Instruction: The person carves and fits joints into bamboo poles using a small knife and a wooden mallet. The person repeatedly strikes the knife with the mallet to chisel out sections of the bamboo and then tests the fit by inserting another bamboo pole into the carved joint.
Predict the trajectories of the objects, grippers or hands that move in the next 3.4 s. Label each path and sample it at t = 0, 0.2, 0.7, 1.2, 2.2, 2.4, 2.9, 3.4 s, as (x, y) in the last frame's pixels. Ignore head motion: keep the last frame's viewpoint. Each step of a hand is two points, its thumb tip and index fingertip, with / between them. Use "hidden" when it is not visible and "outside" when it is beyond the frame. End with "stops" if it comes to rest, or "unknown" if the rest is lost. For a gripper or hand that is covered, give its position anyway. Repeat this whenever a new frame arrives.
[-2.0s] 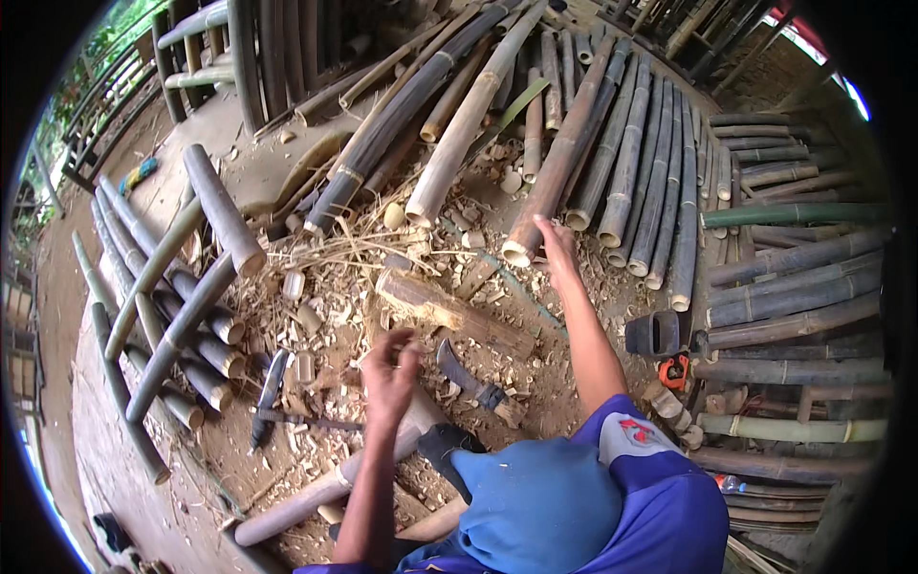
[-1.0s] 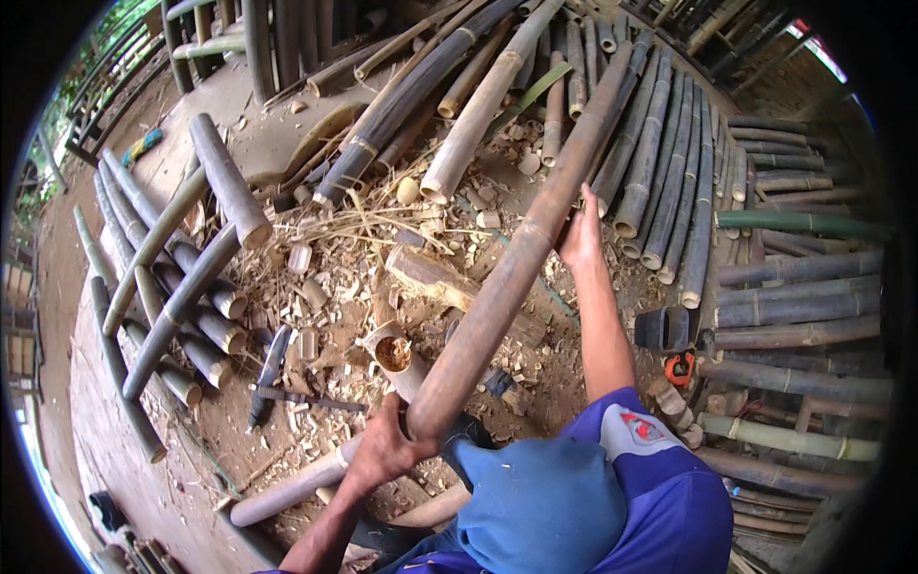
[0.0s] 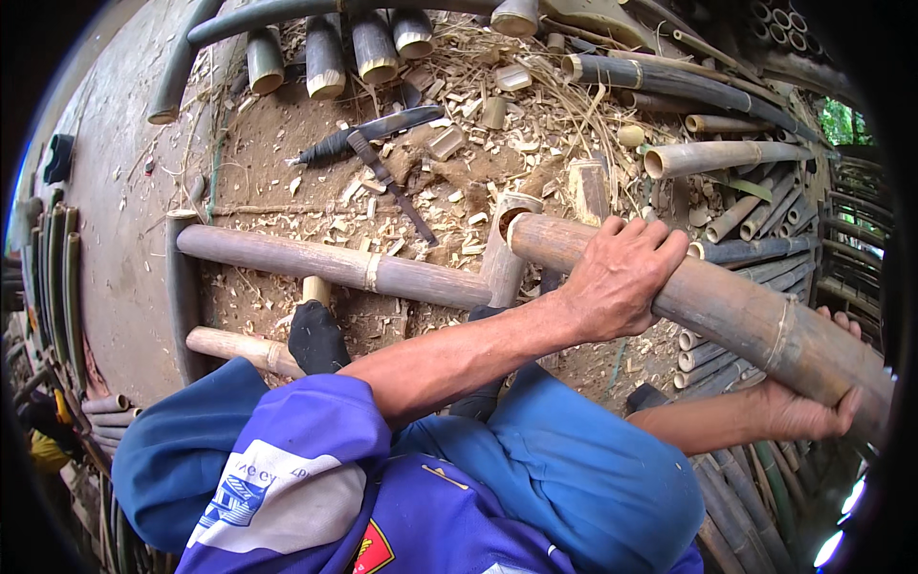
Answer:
long reddish-brown bamboo pole: (775, 330) (764, 338) (752, 334) (760, 226) (717, 378) (747, 300) (694, 375) (790, 258)
left hand: (650, 300)/(675, 244) (625, 296)/(647, 247) (613, 296)/(625, 234) unknown
right hand: (851, 397)/(853, 327) (841, 424)/(852, 344) (833, 411)/(844, 326) unknown

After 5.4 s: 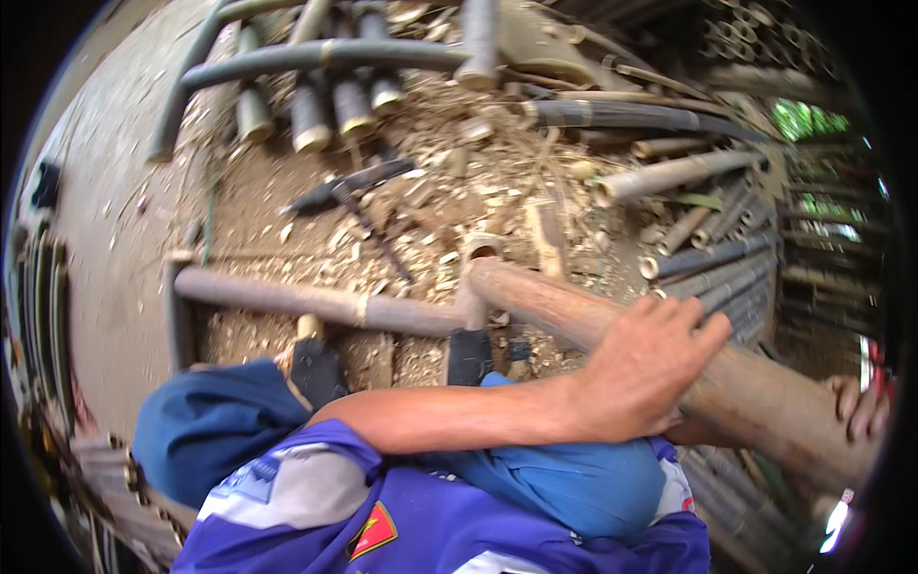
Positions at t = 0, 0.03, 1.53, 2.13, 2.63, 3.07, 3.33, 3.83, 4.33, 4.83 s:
long reddish-brown bamboo pole: (732, 385) (727, 392) (644, 256) (647, 286) stops
short curved knife with wrapped handle: (518, 347) (518, 347) (518, 347) (540, 314) (493, 277) (505, 288) (518, 295) (487, 293) (501, 294) (518, 295)
left hand: (663, 390)/(701, 326) (665, 398)/(709, 327) (520, 266)/(524, 239) (503, 373)/(486, 332) (435, 318)/(433, 301) (465, 356)/(445, 335) (513, 365)/(480, 349) (457, 361)/(429, 341) (501, 261)/(496, 270) (465, 343)/(458, 331)

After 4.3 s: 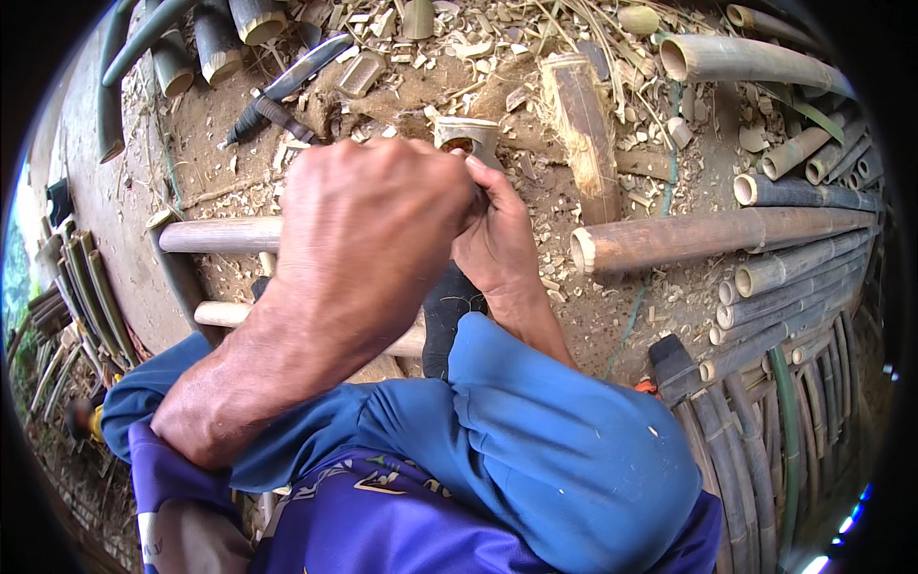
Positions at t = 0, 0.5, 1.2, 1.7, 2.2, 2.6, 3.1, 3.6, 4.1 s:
short curved knife with wrapped handle: (447, 236) (453, 230) (511, 174) (493, 160) (557, 311) (503, 274) (505, 193) (519, 263) (462, 325)
left hand: (422, 191)/(416, 206) (402, 300)/(394, 282) (573, 165)/(604, 91) (532, 163)/(500, 58) (507, 282)/(585, 196) (461, 283)/(560, 253) (557, 195)/(547, 84) (504, 276)/(581, 212) (478, 247)/(501, 153)
right hand: (476, 162)/(452, 159) (453, 213)/(425, 217) (570, 139)/(594, 120) (555, 175)/(558, 148) (495, 260)/(508, 235) (459, 252)/(469, 239) (547, 175)/(546, 155) (486, 251)/(496, 207) (468, 232)/(460, 219)

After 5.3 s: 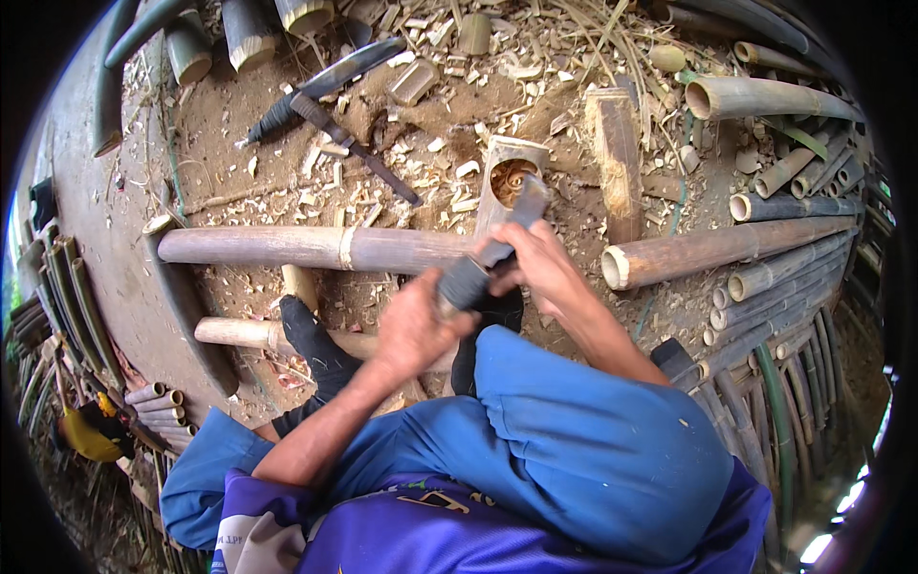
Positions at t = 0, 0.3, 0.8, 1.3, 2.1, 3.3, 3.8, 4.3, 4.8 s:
short curved knife with wrapped handle: (485, 258) (481, 194) (595, 242) (656, 226) (642, 137) (547, 214) (538, 219) (547, 303) (575, 263)
left hand: (467, 317)/(445, 285) (429, 205)/(421, 201) (483, 400)/(467, 360) (587, 352)/(637, 333) (569, 175)/(585, 98) (615, 222)/(614, 126) (598, 254)/(622, 166) (555, 236)/(586, 152) (351, 117)/(322, 125)
right hand: (493, 226)/(479, 250) (510, 177)/(480, 177) (577, 249)/(564, 252) (648, 235)/(643, 227) (546, 142)/(545, 128) (594, 204)/(591, 178) (580, 242)/(583, 218) (523, 260)/(532, 249) (615, 212)/(671, 198)

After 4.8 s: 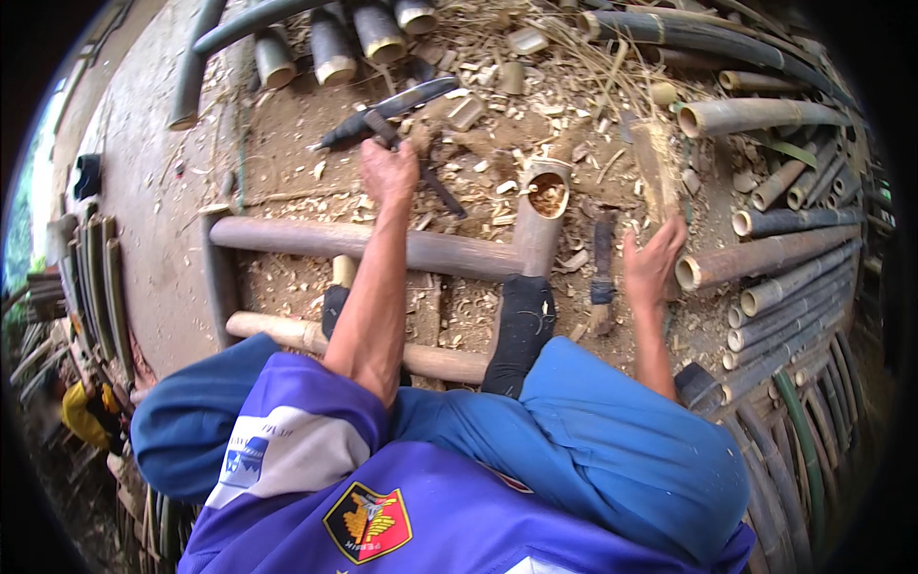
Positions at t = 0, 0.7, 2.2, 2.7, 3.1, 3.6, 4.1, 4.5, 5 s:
narrow metal chisel: (417, 164) (475, 169) (511, 182) (546, 182) (485, 159) (505, 164) (498, 164) (502, 170) (500, 172)
frayed wooden mallet club: (660, 187) (683, 189) (469, 131) (617, 130) (646, 135) (587, 151) (567, 142) (529, 157) (559, 147)
left hand: (409, 141)/(382, 147) (484, 122)/(491, 117) (539, 170)/(556, 167) (584, 178)/(593, 182) (483, 117)/(495, 126) (518, 137)/(523, 150) (508, 127)/(519, 142) (524, 137)/(534, 157) (524, 140)/(531, 159)
right hand: (631, 227)/(676, 209) (673, 211)/(705, 189) (594, 182)/(495, 85) (598, 226)/(557, 87) (636, 217)/(669, 66) (561, 230)/(526, 5) (591, 231)/(527, 73) (555, 228)/(461, 65) (566, 200)/(498, 34)

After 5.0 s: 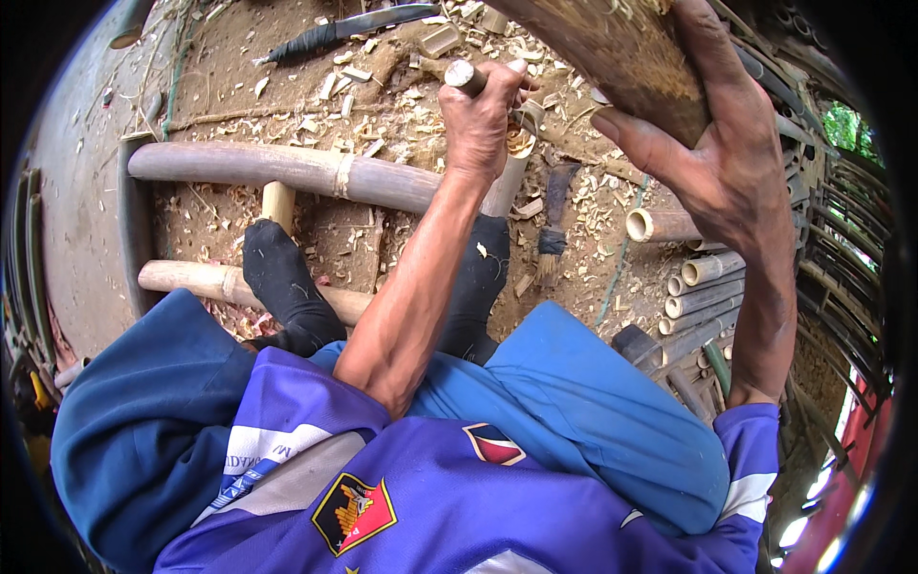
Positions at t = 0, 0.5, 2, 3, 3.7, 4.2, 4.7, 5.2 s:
narrow metal chisel: (485, 95) (487, 105) (500, 93) (594, 124) (553, 177) (562, 170) (549, 175) (544, 192)
frayed wooden mallet club: (624, 57) (487, 46) (531, 53) (640, 302) (681, 296) (729, 275) (626, 179) (645, 259)
left hand: (519, 66)/(521, 88) (521, 74)/(526, 76) (548, 81)/(546, 87) (640, 164)/(617, 155) (584, 209)/(580, 197) (592, 196)/(592, 184) (593, 213)/(587, 191) (569, 230)/(568, 214)
right hand: (610, 115)/outside (599, 119)/outside (586, 137)/outside (630, 322)/(648, 302) (662, 321)/(685, 297) (689, 296)/(730, 287) (590, 264)/(662, 212) (607, 300)/(647, 285)

